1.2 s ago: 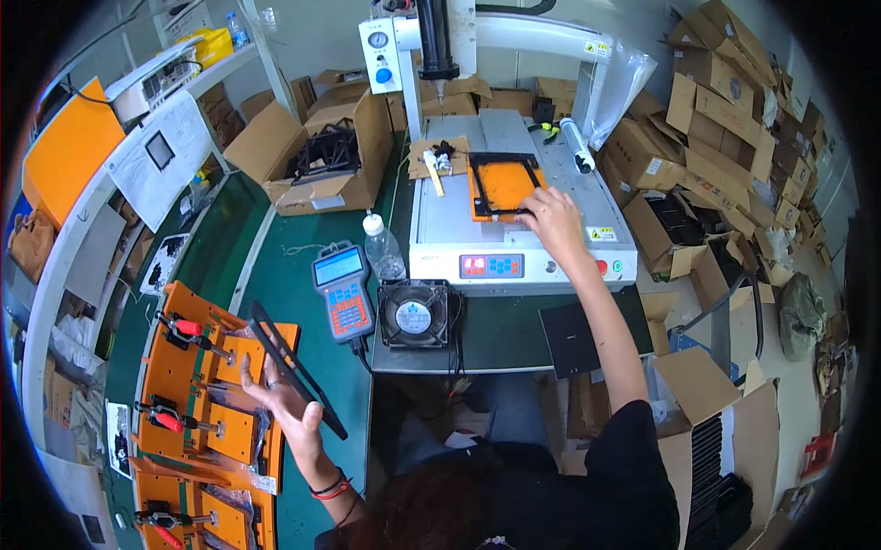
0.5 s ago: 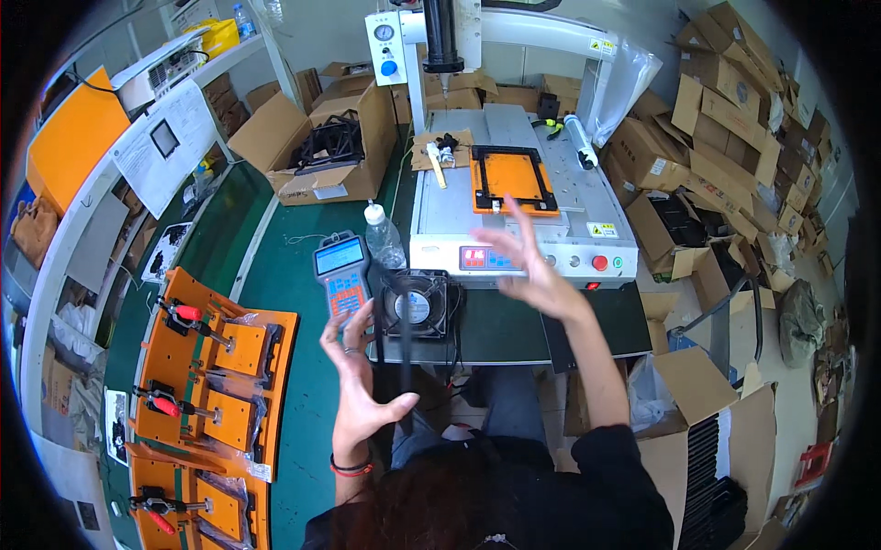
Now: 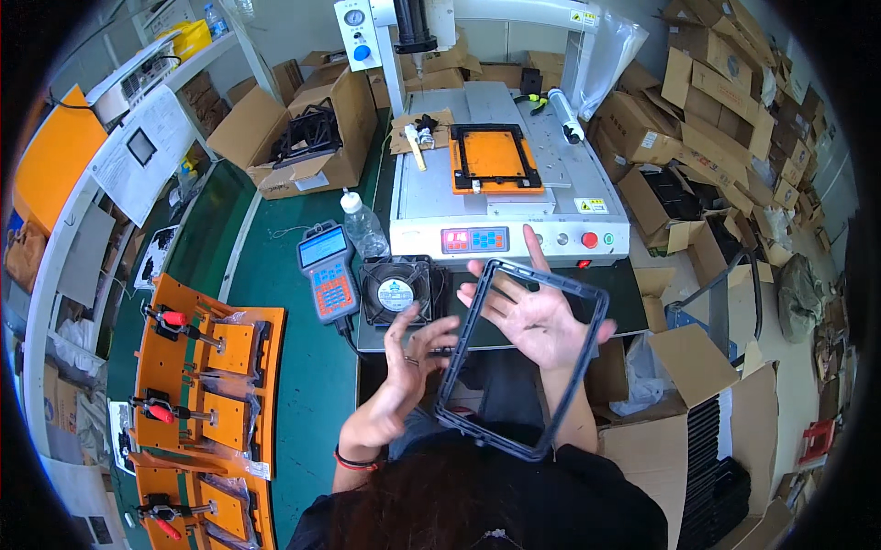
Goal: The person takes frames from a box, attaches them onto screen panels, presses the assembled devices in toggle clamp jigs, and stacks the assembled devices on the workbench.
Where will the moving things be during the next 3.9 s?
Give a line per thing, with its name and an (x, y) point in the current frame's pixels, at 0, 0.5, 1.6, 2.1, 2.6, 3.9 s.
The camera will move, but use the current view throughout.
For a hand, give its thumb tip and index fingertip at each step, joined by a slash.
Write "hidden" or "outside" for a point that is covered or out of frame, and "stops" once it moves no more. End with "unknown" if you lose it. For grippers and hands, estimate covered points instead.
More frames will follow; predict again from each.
black plastic frame: (520, 360) (364, 353) (247, 334) (260, 336) (300, 313) (402, 317)
cream stick with white wiping tip: (414, 147) (414, 147) (445, 94) (414, 134) (423, 148) (423, 148)
left hand: (408, 426)/(430, 307) (292, 348)/(415, 320) (202, 411)/(253, 278) (205, 409)/(267, 271) (231, 370)/(306, 253) (385, 384)/(444, 317)
right hand: (606, 330)/(522, 224) (397, 222)/(376, 170) (450, 104)/(461, 110) (425, 138)/(433, 140) (607, 261)/(620, 242) (486, 379)/(475, 365)

